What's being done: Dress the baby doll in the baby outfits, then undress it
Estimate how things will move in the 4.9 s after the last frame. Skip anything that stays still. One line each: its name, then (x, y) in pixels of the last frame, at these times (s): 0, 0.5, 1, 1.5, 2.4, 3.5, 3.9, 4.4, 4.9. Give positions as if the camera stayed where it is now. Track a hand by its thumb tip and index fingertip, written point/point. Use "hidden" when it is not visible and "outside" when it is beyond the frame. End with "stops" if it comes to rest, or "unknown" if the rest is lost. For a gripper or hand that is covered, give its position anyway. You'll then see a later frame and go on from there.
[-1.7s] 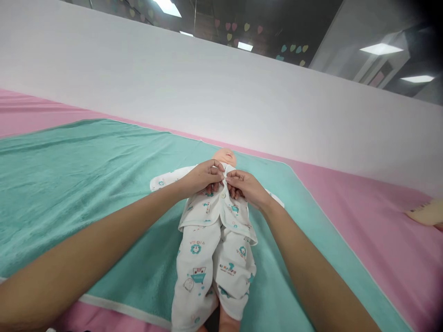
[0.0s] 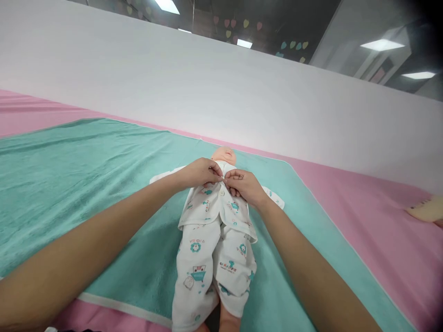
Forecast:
white printed baby shirt: (220, 198) (220, 197) (219, 198) (220, 195) (220, 195) (221, 195) (220, 194) (220, 197) (220, 189)
left hand: (224, 180)/(221, 180) (219, 166)/(222, 165) (225, 165)/(222, 166) (230, 159)/(228, 162) (227, 163)/(227, 164) (227, 161)/(228, 161) (226, 163)/(228, 158) (223, 164)/(227, 165) (217, 213)/(218, 213)
right hand: (224, 181)/(225, 181) (232, 171)/(234, 170) (230, 166)/(233, 171) (232, 160)/(230, 165) (228, 165)/(228, 167) (225, 166)/(229, 165) (227, 162)/(230, 170) (230, 171)/(229, 164) (228, 228)/(224, 220)

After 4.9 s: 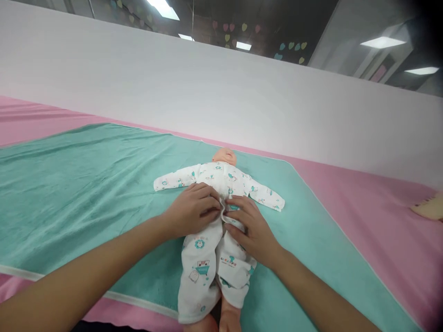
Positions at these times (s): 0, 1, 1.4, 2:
white printed baby shirt: (221, 187) (231, 198) stops
white printed baby pants: (215, 265) (207, 254) (205, 254) (211, 256)
left hand: (218, 211)/(220, 210) outside/(202, 321) outside/(195, 301) outside/(201, 313)
right hand: (230, 224)/(225, 217) (224, 277)/(226, 279) (212, 327)/(218, 291) outside

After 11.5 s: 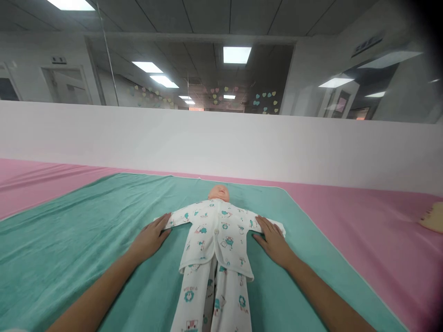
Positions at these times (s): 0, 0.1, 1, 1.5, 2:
white printed baby pants: (213, 301) (213, 301) (213, 310) (214, 311) (218, 303)
left hand: (169, 228)/(171, 214) (168, 226)/(169, 217) outside outside outside
right hand: (256, 234)/(255, 218) (260, 232)/(258, 219) outside outside outside

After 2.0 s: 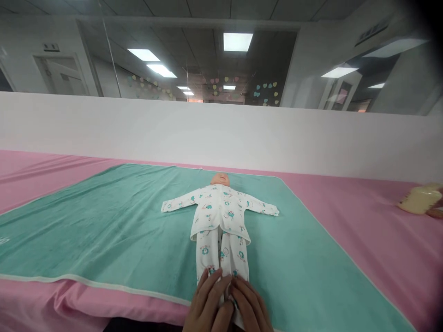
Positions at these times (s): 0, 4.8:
white printed baby pants: (221, 261) (223, 239)
left hand: (226, 306)/(229, 309) (210, 203)/(214, 200)

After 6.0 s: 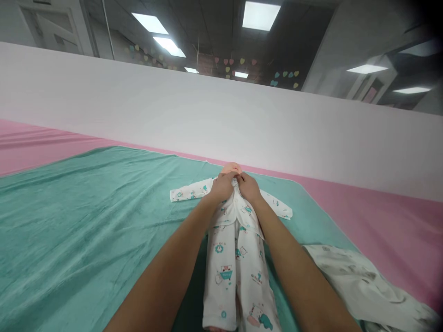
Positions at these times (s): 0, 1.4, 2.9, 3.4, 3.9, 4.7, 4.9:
left hand: (228, 184)/(238, 174) (227, 200)/(238, 190) (226, 200)/(237, 189) (225, 202)/(238, 192) (225, 208)/(237, 204) (227, 213)/(239, 212) (237, 218)/(237, 212)
right hand: (238, 175)/(237, 182) (240, 197)/(238, 201) (240, 194)/(241, 192) (246, 197)/(250, 194) (241, 212)/(243, 219) (244, 208)/(248, 215) (249, 207)/(253, 212)

